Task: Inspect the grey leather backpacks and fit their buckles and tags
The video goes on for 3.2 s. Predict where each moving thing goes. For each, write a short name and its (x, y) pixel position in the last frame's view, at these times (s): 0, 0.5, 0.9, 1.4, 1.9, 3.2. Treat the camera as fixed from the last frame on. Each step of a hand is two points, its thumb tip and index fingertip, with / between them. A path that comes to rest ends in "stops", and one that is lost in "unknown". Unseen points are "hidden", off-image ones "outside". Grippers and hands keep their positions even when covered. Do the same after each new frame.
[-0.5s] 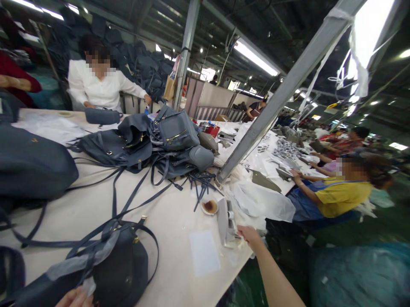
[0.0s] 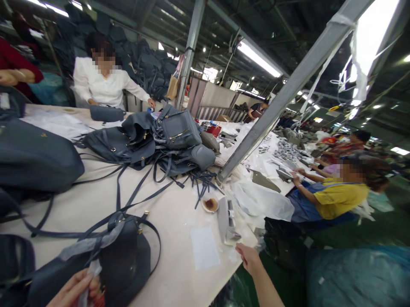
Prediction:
white tissue wrapping strip: hidden (90, 277) (82, 285) (83, 289) (79, 293) (81, 298)
small piece of clear tape: hidden (157, 264) (80, 295) hidden hidden hidden

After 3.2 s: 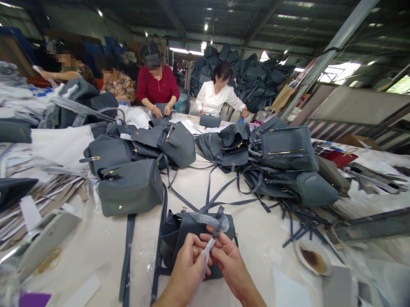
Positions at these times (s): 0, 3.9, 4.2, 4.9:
grey leather backpack: (197, 241) (206, 223) (199, 219) (195, 226)
left hand: (206, 252)/(201, 250) (186, 233)/(184, 227) (176, 233)/(176, 227) (205, 227)/(206, 227)
right hand: (211, 244)/(208, 229) (239, 241)/(235, 241) (228, 212)/(220, 212) (222, 228)/(212, 228)

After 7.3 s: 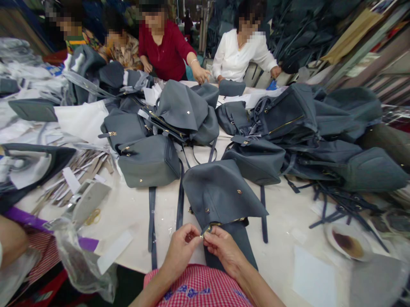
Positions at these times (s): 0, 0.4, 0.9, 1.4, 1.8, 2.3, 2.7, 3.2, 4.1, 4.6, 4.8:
grey leather backpack: (221, 207) (222, 207) (221, 206) (221, 205) (217, 211) (219, 208) (215, 196) (211, 210) (210, 228) (210, 224) (209, 224)
left hand: (200, 238)/(200, 241) (198, 237)/(200, 243) (194, 246)/(198, 236) (203, 236)/(200, 242) (182, 232)/(178, 239) (216, 229)/(212, 229) (190, 233)/(192, 219) (209, 234)/(203, 238) (204, 264)/(203, 263) (200, 252)/(209, 252) (201, 255)/(209, 251)
right hand: (204, 233)/(208, 238) (204, 236)/(207, 240) (204, 232)/(208, 235) (205, 232)/(207, 237) (246, 242)/(247, 244) (255, 246)/(259, 253) (253, 232)/(255, 237) (246, 225)/(241, 223) (231, 269)/(226, 254) (231, 267)/(222, 256) (231, 271)/(223, 262)

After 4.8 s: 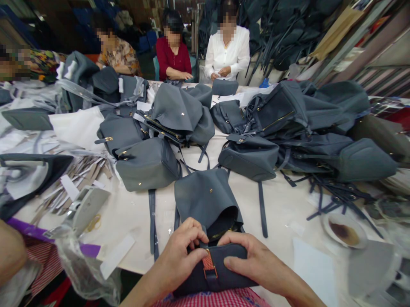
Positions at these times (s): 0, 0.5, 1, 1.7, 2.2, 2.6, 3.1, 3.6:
left hand: (200, 252)/(207, 248) (204, 246)/(205, 253) (204, 243)/(207, 250) (196, 246)/(200, 255) (195, 253)/(202, 258) (199, 254)/(203, 266) (172, 228)/(178, 228) (199, 232)/(202, 240)
right hand: (230, 265)/(221, 257) (231, 268)/(222, 260) (229, 260)/(220, 251) (223, 252)/(214, 244) (221, 249)/(214, 242) (222, 247)/(213, 242) (229, 249)/(219, 242) (229, 252)/(221, 245)

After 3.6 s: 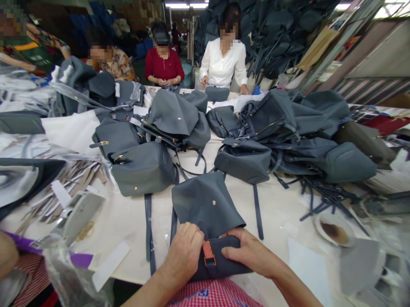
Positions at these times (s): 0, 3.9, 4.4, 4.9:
grey leather backpack: (208, 220) hidden hidden (255, 187)
grey leather strap: hidden (310, 209) (297, 202) (283, 210)
right hand: (227, 254)/(219, 248) (309, 194)/(310, 194) (294, 193)/(296, 194) (282, 196)/(281, 195)

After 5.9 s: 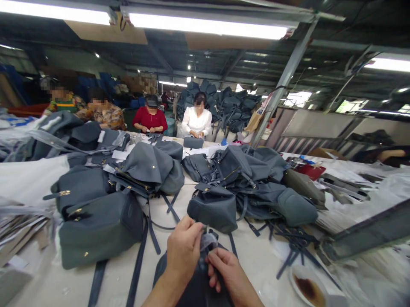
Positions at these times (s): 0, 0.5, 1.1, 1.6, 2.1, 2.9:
grey leather backpack: (195, 280) (197, 290) (193, 302) (190, 294) (192, 303) (190, 297)
white tissue wrapping strip: (209, 240) (208, 234) (200, 236) (199, 237) (200, 235) (202, 239)
grey leather strap: (208, 260) (209, 258) (207, 271) stops
left hand: (200, 233)/(207, 238) (203, 246)/(204, 240) (205, 267)/(199, 266) (200, 269)/(196, 268) (204, 268)/(199, 258) (198, 263)/(202, 275)
right hand: (207, 248)/(205, 258) (210, 266)/(210, 268) (206, 255)/(208, 247) (208, 261)/(208, 254) (204, 260)/(209, 257) (210, 272)/(211, 259)

